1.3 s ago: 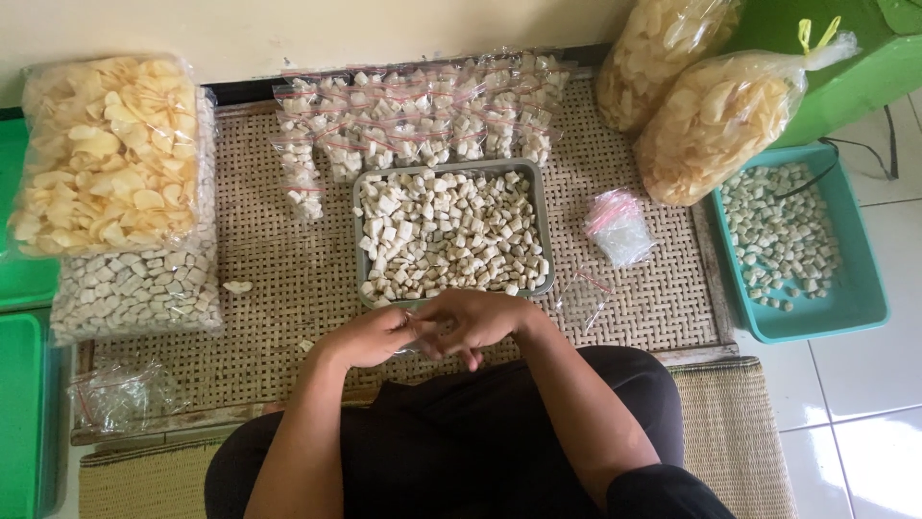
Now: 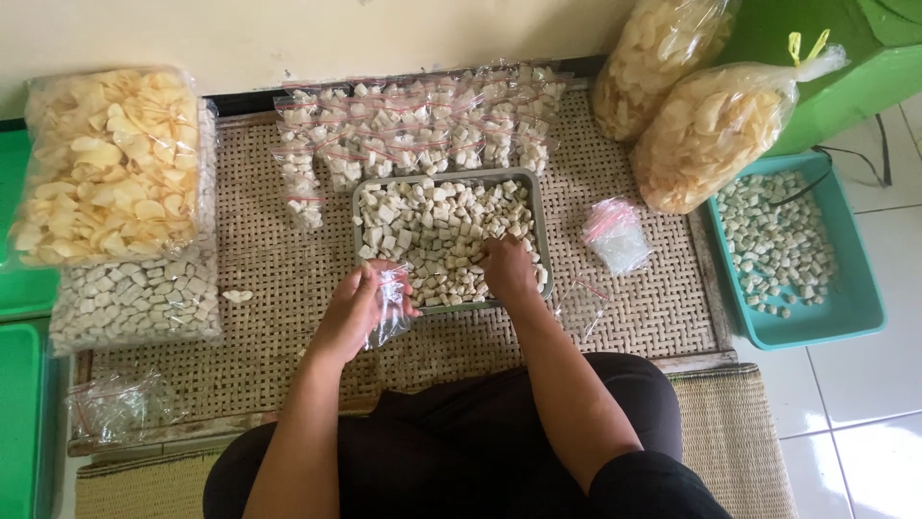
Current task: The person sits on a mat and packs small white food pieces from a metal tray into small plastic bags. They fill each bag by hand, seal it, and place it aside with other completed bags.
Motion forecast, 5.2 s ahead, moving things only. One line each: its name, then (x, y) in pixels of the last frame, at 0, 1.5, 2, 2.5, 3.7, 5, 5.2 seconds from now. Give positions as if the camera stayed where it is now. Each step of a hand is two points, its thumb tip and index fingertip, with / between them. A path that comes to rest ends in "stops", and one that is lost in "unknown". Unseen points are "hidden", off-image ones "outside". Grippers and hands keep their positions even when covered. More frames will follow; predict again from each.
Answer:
small clear zip bag: (386, 306) (408, 318) (396, 327) (387, 291) (399, 324) (380, 282) (380, 281)
left hand: (370, 260)/(409, 274) (430, 290)/(436, 318) (395, 281)/(427, 315) (356, 257)/(404, 257) (421, 294)/(434, 308) (338, 248)/(395, 254) (334, 251)/(397, 255)
right hand: (486, 264)/(480, 260) (422, 305)/(420, 315) (417, 309)/(410, 321) (463, 276)/(456, 260) (410, 309)/(402, 310) (458, 272)/(452, 267) (459, 275)/(450, 266)

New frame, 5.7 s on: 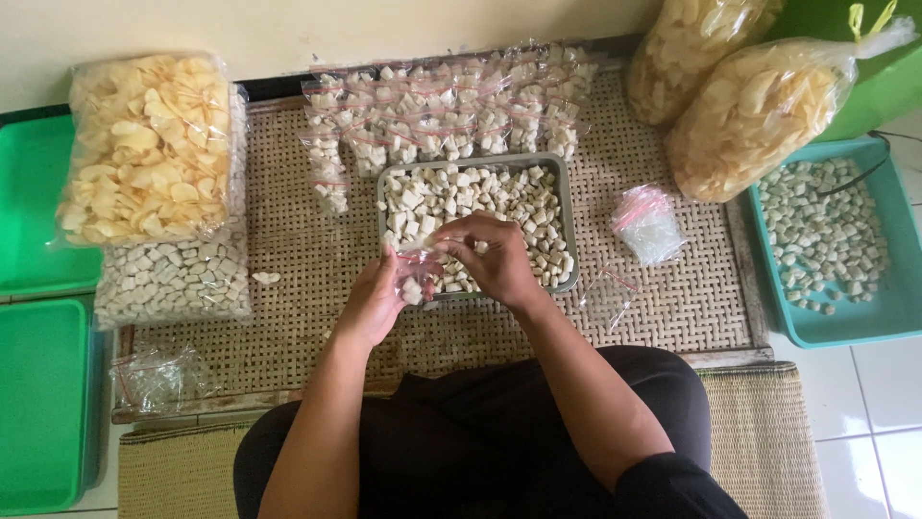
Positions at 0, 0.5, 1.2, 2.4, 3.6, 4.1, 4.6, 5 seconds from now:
small clear zip bag: (415, 277) (416, 288) (411, 282) (416, 293) (428, 299) (405, 271) stops
left hand: (388, 233)/(430, 262) (400, 242)/(439, 279) (431, 266)/(436, 269) (407, 244)/(433, 283) (446, 281)/(451, 293) (412, 251)/(426, 249) (362, 237)/(421, 244) (366, 242)/(424, 250)
right hand: (437, 242)/(433, 239) (421, 279)/(413, 275) (511, 231)/(502, 212) (415, 280)/(419, 268) (429, 273)/(417, 271) (521, 227)/(514, 215) (489, 243)/(478, 240) (488, 240)/(480, 236)

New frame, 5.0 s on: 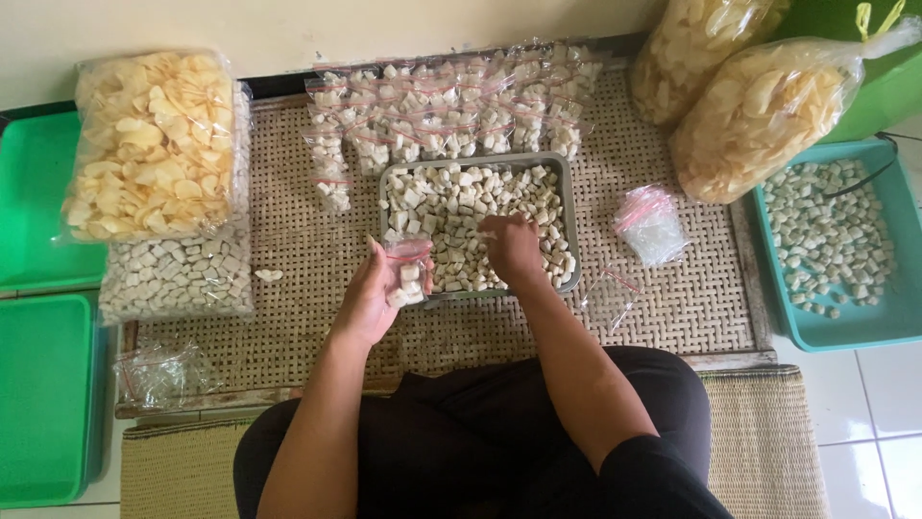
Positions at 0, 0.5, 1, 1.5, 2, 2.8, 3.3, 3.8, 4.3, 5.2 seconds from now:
small clear zip bag: (408, 272) (413, 281) (420, 282) (424, 283) (424, 296) (398, 273) (413, 287) (418, 289) (415, 286) (403, 277)
left hand: (370, 239)/(427, 248) (394, 243)/(436, 261) (429, 260)/(445, 254) (445, 294)/(451, 261) (451, 292)/(458, 279) (353, 232)/(420, 241) (390, 249)/(432, 269) (434, 272)/(444, 272) (433, 277)/(439, 269) (373, 233)/(426, 248)
right hand: (491, 238)/(483, 234) (422, 262)/(419, 255) (417, 271)/(416, 251) (422, 271)/(420, 267) (427, 278)/(418, 273) (480, 243)/(474, 235) (421, 265)/(415, 261) (421, 273)/(423, 267) (466, 218)/(462, 211) (454, 218)/(456, 210)

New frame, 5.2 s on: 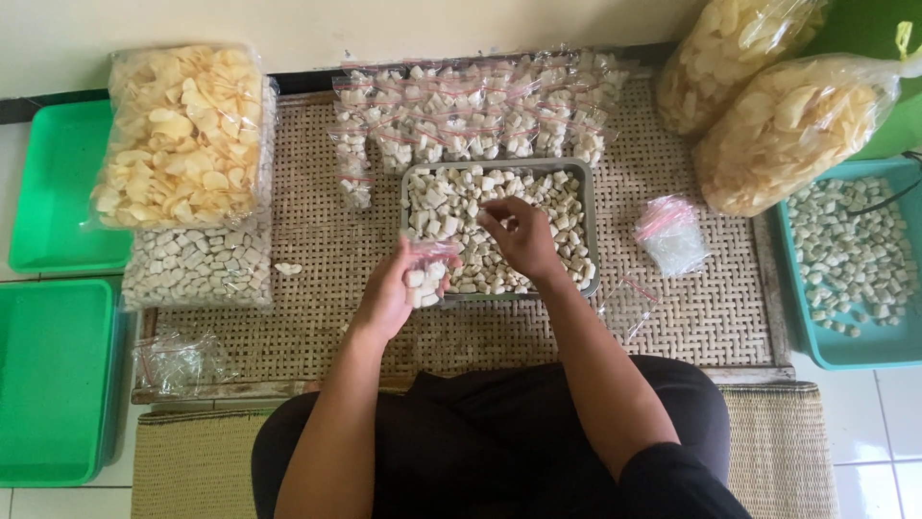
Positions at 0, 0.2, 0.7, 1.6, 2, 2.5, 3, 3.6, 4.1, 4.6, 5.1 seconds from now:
small clear zip bag: (428, 275) (436, 277) (433, 287) (443, 287) (444, 292) (438, 281) (437, 283) (437, 294) (441, 290) (434, 276) (441, 278)
left hand: (401, 230)/(451, 247) (423, 237)/(459, 262) (419, 242)/(449, 268) (456, 268)/(464, 279) (463, 290)/(470, 286) (422, 242)/(460, 254) (404, 239)/(463, 268) (419, 239)/(467, 277) (460, 262)/(469, 279) (422, 248)/(430, 259) (433, 255)/(434, 257)
right hand: (477, 219)/(479, 211) (454, 238)/(460, 229) (433, 271)/(432, 269) (447, 258)/(441, 243) (465, 237)/(453, 228) (513, 244)/(501, 234) (453, 246)/(451, 232) (434, 273)/(429, 270) (459, 235)/(445, 225) (451, 260)/(450, 261) (451, 258)/(451, 257)

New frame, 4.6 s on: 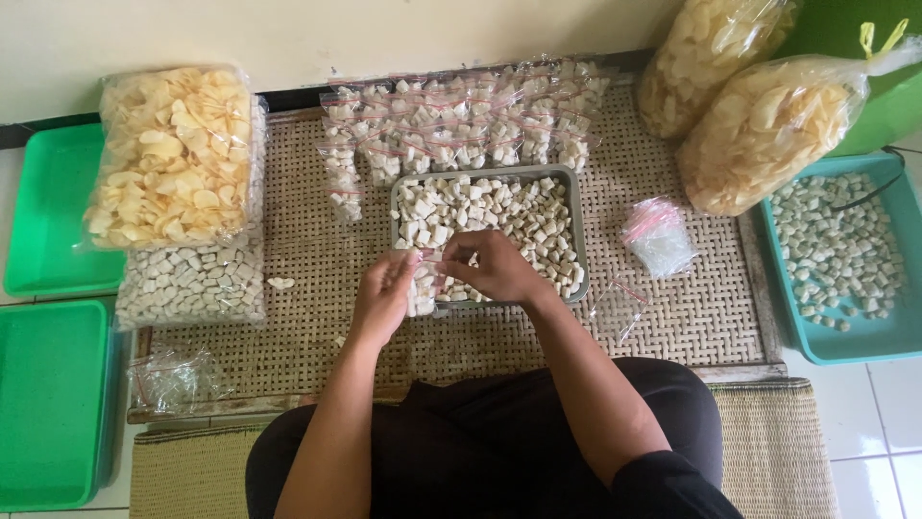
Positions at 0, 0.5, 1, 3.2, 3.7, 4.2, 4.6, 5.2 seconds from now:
small clear zip bag: (422, 284) (429, 286) (447, 276) (602, 114) stops
right hand: (440, 269)/(439, 269) (440, 266)/(439, 265) (455, 252)/(453, 246) (610, 119)/(621, 109) (618, 108)/(631, 105) (711, 277)/(699, 275) (641, 268)/(652, 241) (661, 256)/(656, 245)

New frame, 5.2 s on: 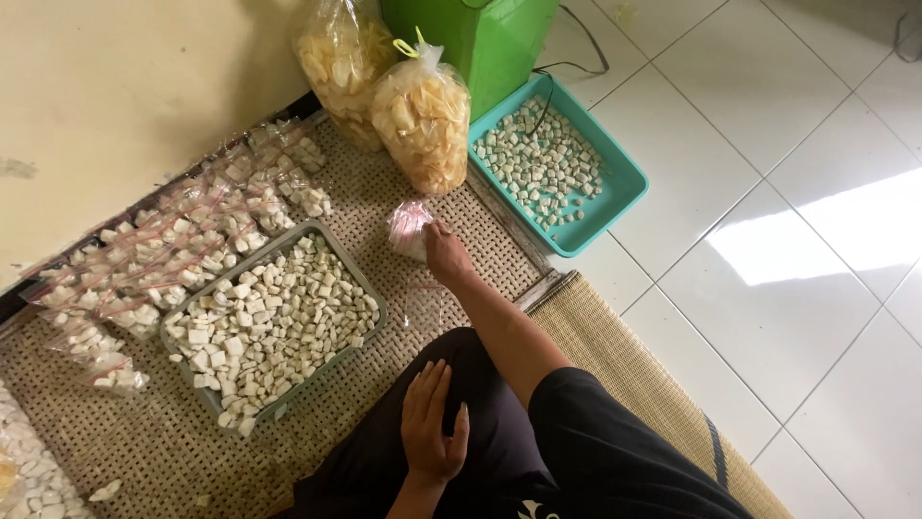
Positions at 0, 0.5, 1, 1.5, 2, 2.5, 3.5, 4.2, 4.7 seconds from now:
small clear zip bag: (412, 231) (415, 231) (324, 412) (311, 435) (310, 450) (301, 440) (270, 407) (277, 442) (291, 453)
left hand: (461, 405)/(448, 370) (438, 404)/(449, 371) (281, 404)/(312, 416) (292, 424)/(307, 432) (317, 438)/(313, 442) (308, 452)/(304, 453) (271, 411)/(253, 391) (266, 408)/(304, 425) (304, 429)/(317, 434)
right hand: (429, 238)/(423, 230) (412, 245)/(401, 248) (334, 412)/(330, 401) (318, 446)/(335, 443) (311, 457)/(310, 435) (299, 433)/(306, 426) (276, 397)/(274, 399) (268, 474)/(276, 461) (306, 477)/(306, 464)

